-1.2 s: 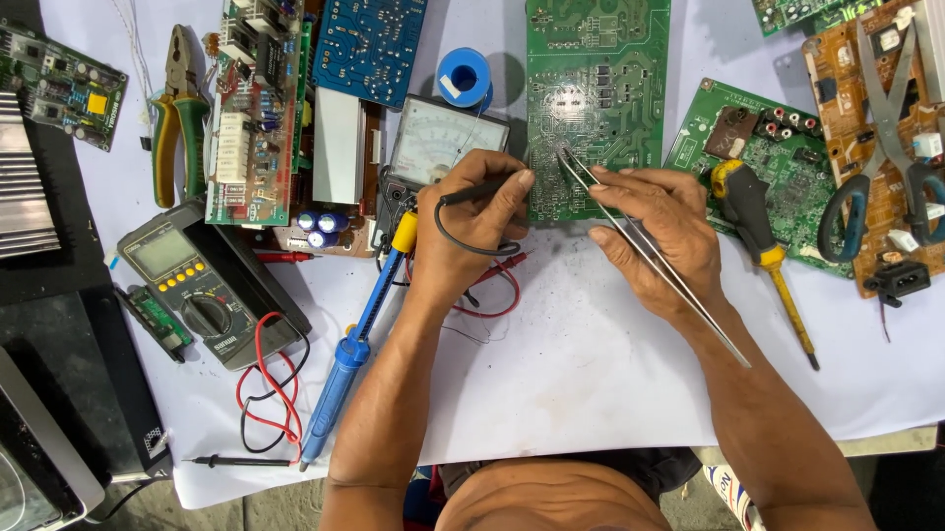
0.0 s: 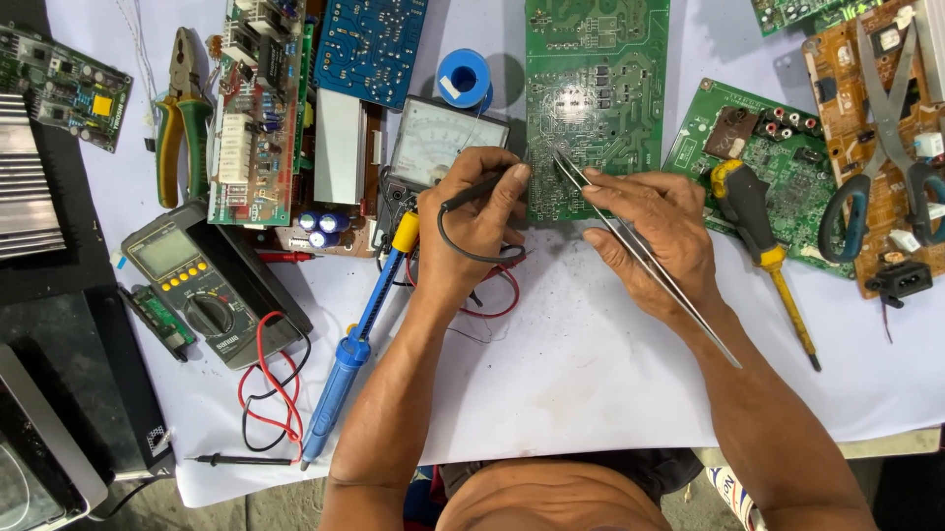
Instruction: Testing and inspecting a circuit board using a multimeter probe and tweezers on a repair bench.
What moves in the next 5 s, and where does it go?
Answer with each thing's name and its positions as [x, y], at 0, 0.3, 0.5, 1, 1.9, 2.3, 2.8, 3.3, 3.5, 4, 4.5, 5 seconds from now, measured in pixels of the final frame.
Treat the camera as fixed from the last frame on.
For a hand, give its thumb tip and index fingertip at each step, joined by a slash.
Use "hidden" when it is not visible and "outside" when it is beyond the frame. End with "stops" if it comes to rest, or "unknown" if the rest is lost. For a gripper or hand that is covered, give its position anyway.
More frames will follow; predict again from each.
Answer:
long metal tweezers: [647, 261] [655, 263] [659, 262] [656, 266] [655, 278] [649, 274] [672, 269] [640, 278] [652, 265] [655, 263] [655, 252] [642, 257]
left hand: [526, 169]/[519, 163] [526, 170]/[522, 163] [526, 176]/[522, 172] [522, 174]/[519, 175] [520, 187]/[522, 187] [523, 188]/[522, 188] [526, 183]/[525, 183] [522, 182]/[523, 182] [520, 183]/[519, 183] [528, 182]/[524, 183] [527, 180]/[523, 173] [526, 181]/[525, 174]
right hand: [584, 230]/[585, 190] [592, 226]/[594, 187] [592, 228]/[591, 193] [592, 230]/[587, 196] [588, 238]/[581, 211] [588, 232]/[583, 202] [595, 230]/[592, 200] [578, 234]/[579, 201] [581, 226]/[583, 194] [576, 232]/[575, 199] [583, 220]/[588, 181] [577, 219]/[575, 186]

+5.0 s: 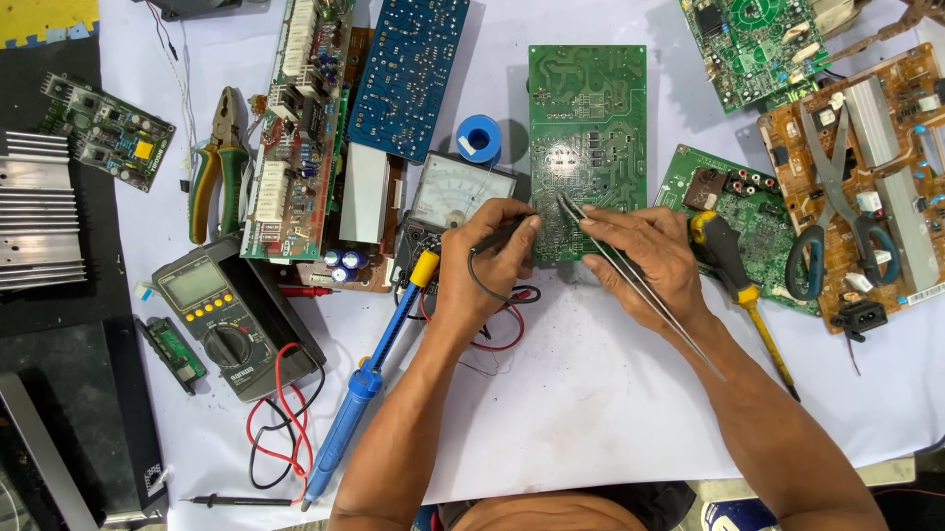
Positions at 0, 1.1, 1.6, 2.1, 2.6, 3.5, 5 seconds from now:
long metal tweezers: [641, 286] [654, 284] [658, 286] [654, 290] [650, 285] [654, 288] [610, 365]
right hand: [581, 253]/[580, 224] [591, 254]/[589, 225] [589, 256]/[589, 231] [589, 261]/[589, 235] [593, 250]/[593, 225] [591, 255]/[589, 232] [608, 321]/[576, 314]

